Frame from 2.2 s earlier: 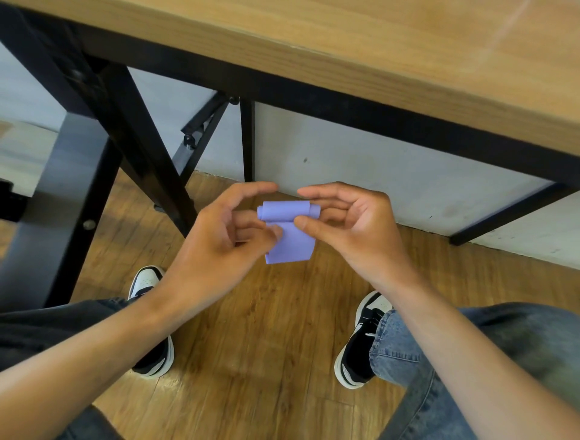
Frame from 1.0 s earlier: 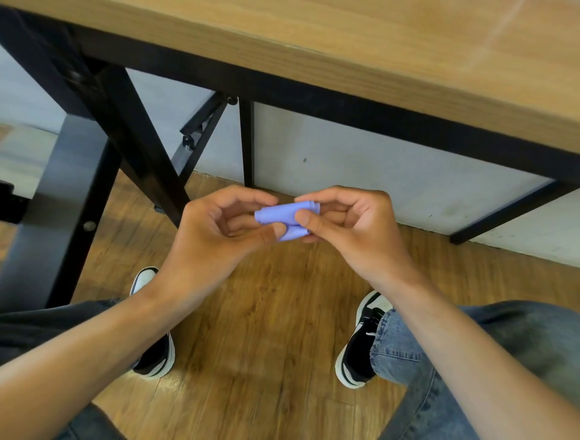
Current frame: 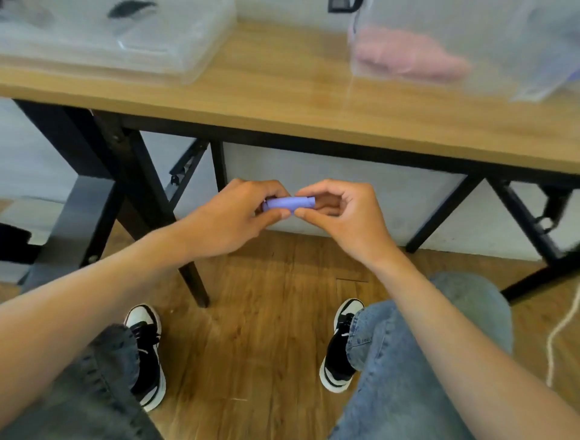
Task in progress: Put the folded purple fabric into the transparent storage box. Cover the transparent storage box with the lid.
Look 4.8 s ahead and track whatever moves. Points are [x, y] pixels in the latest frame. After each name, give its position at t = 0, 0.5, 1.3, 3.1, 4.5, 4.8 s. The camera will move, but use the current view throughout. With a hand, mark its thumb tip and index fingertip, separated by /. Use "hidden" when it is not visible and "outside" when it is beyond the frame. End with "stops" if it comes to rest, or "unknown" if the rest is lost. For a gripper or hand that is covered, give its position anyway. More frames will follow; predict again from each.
purple fabric strip: [289, 203] [414, 70] outside hidden hidden hidden
left hand: [290, 215]/[292, 207] [406, 80]/[400, 89] outside outside outside outside
right hand: [296, 211]/[296, 195] [424, 93]/[434, 58] outside outside outside outside

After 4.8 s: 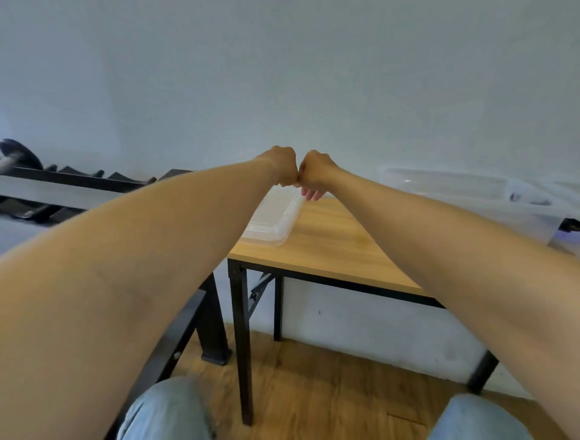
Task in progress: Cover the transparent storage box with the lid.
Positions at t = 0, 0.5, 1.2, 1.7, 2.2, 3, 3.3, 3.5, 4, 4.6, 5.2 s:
clear lid with black handle: [270, 209] [249, 196] [257, 131] [333, 104] [455, 116] [472, 173] [462, 184] [455, 189] [418, 190] [390, 191] [390, 190]
clear storage box with pink rolls: [467, 213] [467, 213] [467, 213] [467, 213] [467, 213] [458, 218] [451, 223] [446, 225] [413, 222] [388, 218] [388, 212]
left hand: [282, 177]/[282, 179] [258, 195]/[253, 190] [264, 156]/[258, 151] [338, 117]/[338, 110] [403, 123]/[411, 119] [393, 172]/[387, 169] [388, 179]/[382, 172] [384, 187]/[375, 179] [350, 193]/[339, 176] [331, 175]/[314, 179] [331, 179]/[305, 184]
right hand: [296, 183]/[303, 187] [295, 201]/[297, 204] [312, 159]/[333, 147] [396, 126]/[404, 137] [525, 135]/[530, 154] [553, 180]/[555, 196] [542, 190]/[546, 206] [533, 189]/[542, 203] [492, 186]/[502, 199] [453, 180]/[477, 207] [454, 178]/[466, 182]

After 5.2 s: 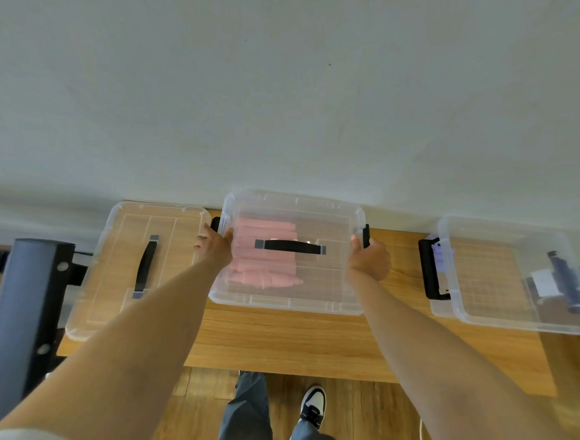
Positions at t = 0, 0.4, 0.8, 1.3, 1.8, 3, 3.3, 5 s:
clear lid with black handle: [144, 268] [144, 268] [144, 268] [144, 268] [144, 268] [142, 272] [123, 267] [419, 275]
left hand: [229, 231]/[202, 229] [227, 230]/[213, 237] [227, 229]/[216, 230] [223, 244]/[213, 237] [199, 254]/[188, 234] [149, 269]/[139, 258] [126, 262]/[117, 254] [339, 247]/[323, 248]
right hand: [356, 235]/[360, 254] [357, 236]/[360, 254] [358, 234]/[359, 253] [361, 239]/[366, 249] [280, 232]/[280, 203] [182, 226]/[187, 208] [172, 207]/[186, 195] unknown

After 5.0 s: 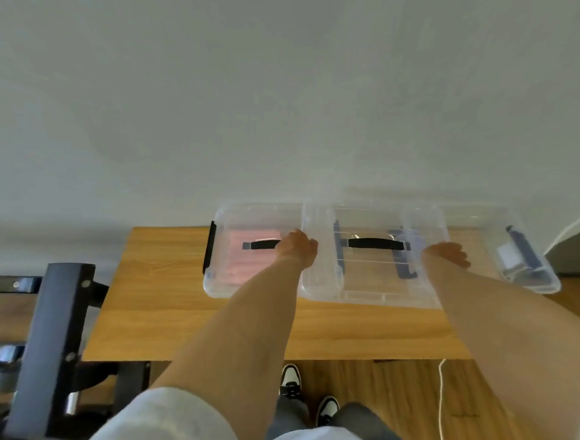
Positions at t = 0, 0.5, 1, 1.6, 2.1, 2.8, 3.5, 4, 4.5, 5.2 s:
clear lid with black handle: [374, 249] [431, 249] [467, 246] [471, 250] [427, 252] [419, 252] [421, 253] [431, 252] [439, 240] [388, 214]
clear storage box with purple rolls: [476, 254] [476, 254] [476, 254] [465, 258] [423, 261] [415, 261] [418, 262] [427, 262] [433, 254] [381, 231]
left hand: [307, 236]/[296, 240] [368, 243]/[357, 254] [404, 246]/[399, 252] [415, 254]/[405, 252] [377, 253]/[359, 244] [356, 258]/[353, 250] [362, 252]/[338, 249] [372, 245]/[365, 251] [378, 223]/[364, 237] [316, 190]/[299, 206]

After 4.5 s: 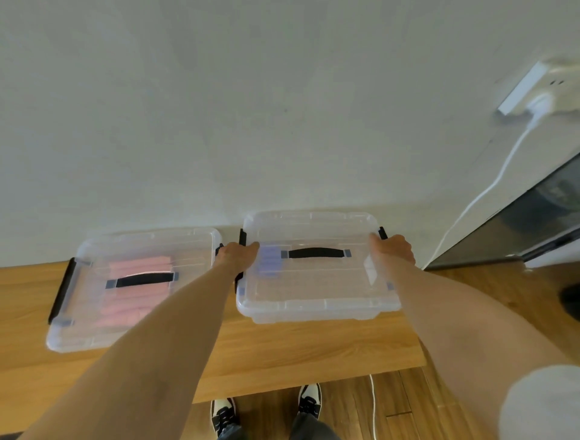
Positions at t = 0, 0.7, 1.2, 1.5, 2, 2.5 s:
clear lid with black handle: [316, 258] [243, 239] [170, 257] [150, 261] [116, 264] [119, 261]
clear storage box with purple rolls: [316, 272] [233, 265] [150, 280] [125, 283] [82, 286] [82, 283]
left hand: [254, 245]/[243, 260] [161, 219]/[146, 238] [82, 248]/[81, 263] [59, 252]/[58, 263] [21, 249]/[23, 271] [26, 252]/[30, 265]
right hand: [374, 240]/[379, 253] [311, 207]/[318, 224] [239, 222]/[251, 238] [218, 225]/[235, 244] [189, 226]/[201, 243] [193, 219]/[211, 239]

